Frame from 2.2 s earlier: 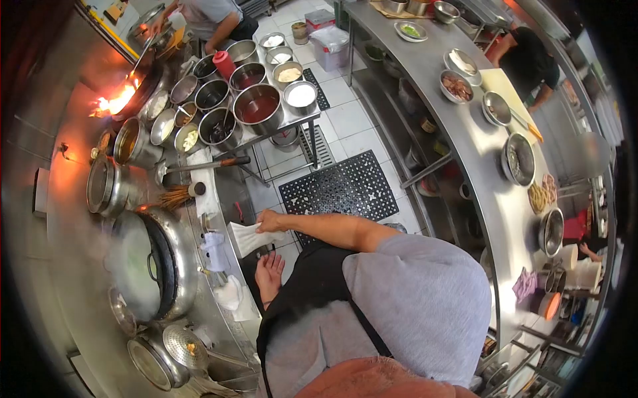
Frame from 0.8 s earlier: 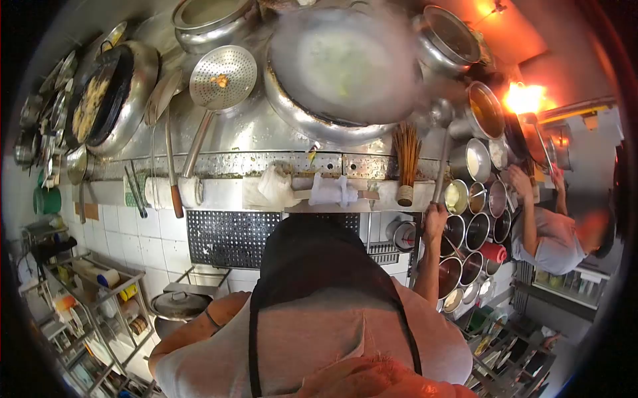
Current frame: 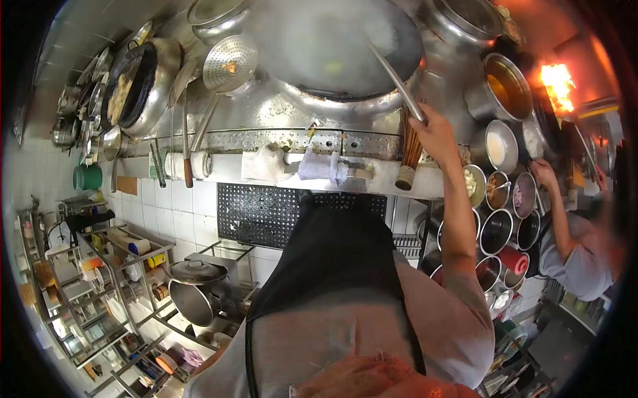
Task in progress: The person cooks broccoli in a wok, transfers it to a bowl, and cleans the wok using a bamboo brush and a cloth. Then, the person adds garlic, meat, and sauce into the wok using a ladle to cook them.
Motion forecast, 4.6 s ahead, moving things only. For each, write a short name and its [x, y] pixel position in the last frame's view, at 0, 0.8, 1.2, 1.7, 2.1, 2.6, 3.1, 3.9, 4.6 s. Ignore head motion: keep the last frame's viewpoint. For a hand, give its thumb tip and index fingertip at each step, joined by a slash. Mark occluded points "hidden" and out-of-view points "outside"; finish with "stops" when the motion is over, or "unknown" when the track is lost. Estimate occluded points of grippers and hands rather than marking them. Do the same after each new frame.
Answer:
long steel ladle: [394, 78] [402, 86] [379, 98] [344, 98] [377, 68] [369, 57] [448, 101] [283, 102] [348, 87]
perforated steel skimmer: [227, 72] [227, 72] [227, 72] [227, 72] [227, 72] [224, 74] [235, 101] [215, 96] [228, 96]
right hand: [415, 120]/[417, 103] [402, 122]/[406, 109] [390, 135]/[386, 135] [383, 172]/[386, 142] [391, 116]/[400, 95] [404, 103]/[400, 77] [506, 202]/[511, 166] [338, 154]/[330, 127] [395, 174]/[397, 138]

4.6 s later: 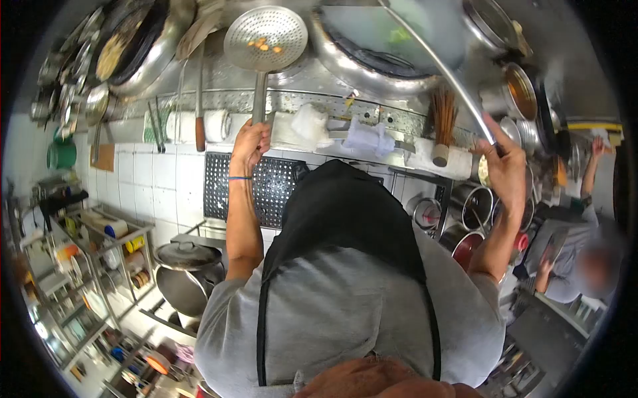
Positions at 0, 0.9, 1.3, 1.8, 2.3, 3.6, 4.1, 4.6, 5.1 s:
long steel ladle: [439, 65] [459, 66] [442, 71] [442, 71] [442, 71] [435, 62] [429, 65] [439, 67] [508, 40]
white cloth: [309, 122] [315, 119] [309, 131] [311, 139] [289, 132] [372, 60] [378, 59] [378, 65] [392, 68]
left hand: [267, 125]/[264, 124] [326, 128]/[292, 109] [313, 124]/[297, 121] [302, 126]/[300, 119] [234, 94]/[293, 107] [358, 41]/[379, 54] [381, 42]/[385, 52] [380, 55]/[383, 60] [392, 56]/[396, 62]
right hand: [480, 145]/[484, 117] [462, 96]/[471, 86] [424, 102]/[431, 86] [310, 145]/[315, 128] [327, 139]/[327, 112] [452, 108]/[463, 90] [450, 129]/[445, 119] [437, 117]/[437, 113] [502, 43]/[503, 47]

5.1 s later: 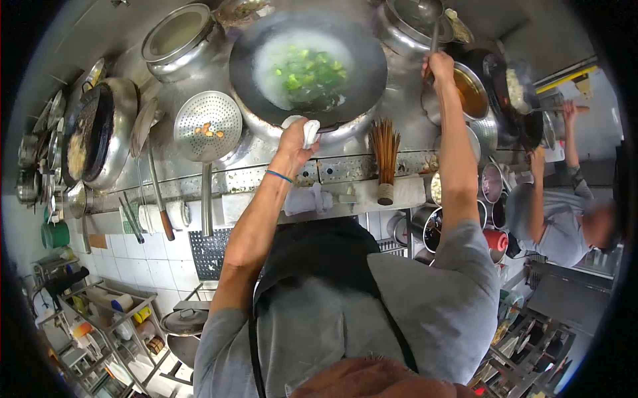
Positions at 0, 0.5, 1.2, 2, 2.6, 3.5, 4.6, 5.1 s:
long steel ladle: [435, 42] [432, 57] [448, 39] [357, 105] [371, 127] [395, 54] [275, 24] [248, 7]
white cloth: [307, 130] [306, 130] [308, 130] [310, 128] [308, 127] [269, 190] [216, 219] [203, 217]
black wok: [308, 70] [308, 69] [308, 67] [317, 93] [316, 86] [315, 110] [267, 127] [258, 114]
broccoli florets: [310, 76] [310, 76] [310, 76] [313, 86] [305, 73] [302, 105] [239, 124] [224, 125]
left hand: [305, 117]/[310, 122] [305, 117]/[309, 121] [306, 116]/[311, 120] [305, 117]/[313, 120] [308, 104]/[313, 114] [272, 176]/[273, 184] [218, 210]/[220, 216] [205, 207]/[206, 215]
right hand: [426, 50]/[427, 54] [417, 70]/[417, 72] [459, 49]/[451, 48] [343, 130]/[342, 122] [366, 180]/[370, 169] [406, 81]/[411, 61] [292, 33]/[292, 13] [239, 2]/outside

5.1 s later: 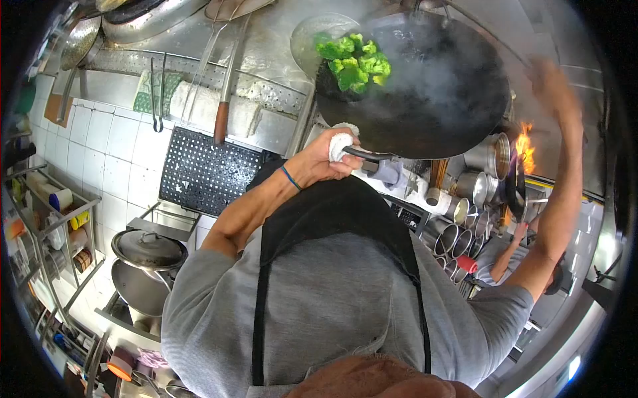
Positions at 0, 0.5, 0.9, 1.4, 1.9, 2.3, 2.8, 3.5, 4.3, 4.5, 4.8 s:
long steel ladle: [493, 38] [532, 57] [556, 72] [518, 149] [450, 153] [454, 153] [504, 199] [518, 197] [465, 131] [472, 127] [465, 125]
white cloth: [340, 144] [359, 144] [387, 153] [411, 141] [424, 118] [421, 114] [429, 130] [424, 120] [353, 159] [357, 162] [358, 163]
black wok: [412, 86] [447, 74] [451, 91] [429, 93] [426, 86] [427, 79] [436, 78] [433, 72] stops
broccoli florets: [353, 62] [344, 58] [331, 55] stops
left hand: [352, 136]/[348, 145] [377, 137]/[379, 152] [400, 147]/[399, 159] [421, 130]/[421, 136] [432, 109]/[432, 114] [429, 105]/[430, 110] [435, 119]/[436, 127] [431, 110]/[430, 116] [366, 162]/[350, 144] [366, 157]/[351, 133] [309, 130]/[298, 124]
right hand: [534, 73]/[532, 53] [561, 50]/[553, 31] [571, 96]/[573, 79] [500, 185]/[500, 180] [434, 183]/[430, 179] [440, 183]/[435, 180] [494, 207]/[491, 204] [507, 216]/[504, 220] [468, 160]/[464, 158] [458, 147]/[464, 139] [465, 160]/[460, 149]

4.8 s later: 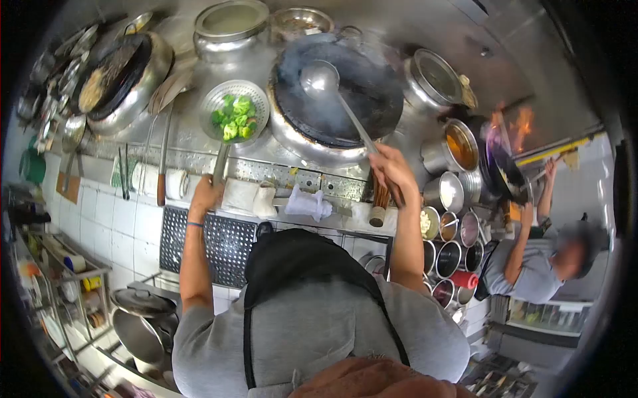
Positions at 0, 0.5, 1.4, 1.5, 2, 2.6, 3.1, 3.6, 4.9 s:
long steel ladle: [357, 124] [365, 138] [374, 141] [381, 149] [452, 307] [462, 315] [470, 318] [490, 327] [396, 154]
perforated steel skimmer: [233, 119] [233, 93] [232, 124] [239, 127] [243, 124] stops
broccoli florets: [234, 116] [234, 89] [337, 96] stops
left hand: [224, 184]/[218, 181] [238, 175]/[240, 168] [221, 188]/[226, 184] [220, 187]/[227, 187] [338, 141]/[338, 127] [362, 145]/[353, 142] [358, 145]/[350, 141] [352, 145]/[354, 138] [360, 151]/[349, 151]
right hand: [371, 160]/[368, 152] [369, 169]/[365, 163] [368, 188]/[379, 173] [368, 192]/[380, 179] [417, 311]/[419, 309] [452, 321]/[448, 323] [472, 327]/[471, 328] [484, 345]/[478, 355] [392, 195]/[398, 178]

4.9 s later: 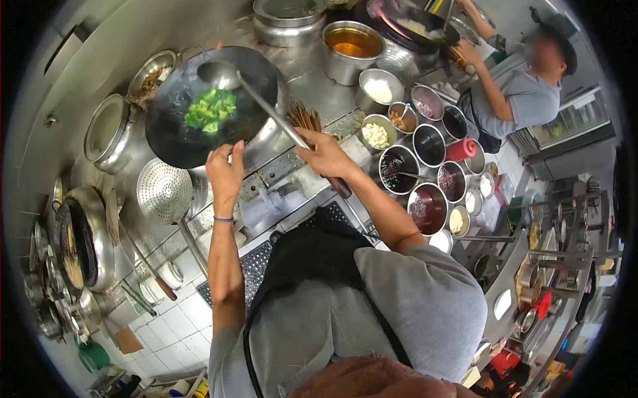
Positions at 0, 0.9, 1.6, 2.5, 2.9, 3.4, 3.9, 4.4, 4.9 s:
long steel ladle: [271, 113] [306, 16] [359, 24] [398, 128] [395, 129] [395, 130] [401, 132] [397, 131] [394, 131]
left hand: [240, 141]/[235, 148] [252, 146]/[248, 155] [242, 132]/[237, 139] [365, 108]/[372, 95] [363, 110]/[370, 96] [364, 113]/[369, 98] [364, 113]/[370, 98] [359, 113]/[369, 98] [358, 112]/[368, 97]
right hand: [299, 148]/[294, 129] [307, 29]/[308, 34] [386, 27]/[366, 32] [399, 156]/[403, 145] [401, 162]/[406, 152] [395, 160]/[402, 149] [402, 158]/[405, 151] [402, 161]/[405, 151] [396, 160]/[398, 151]

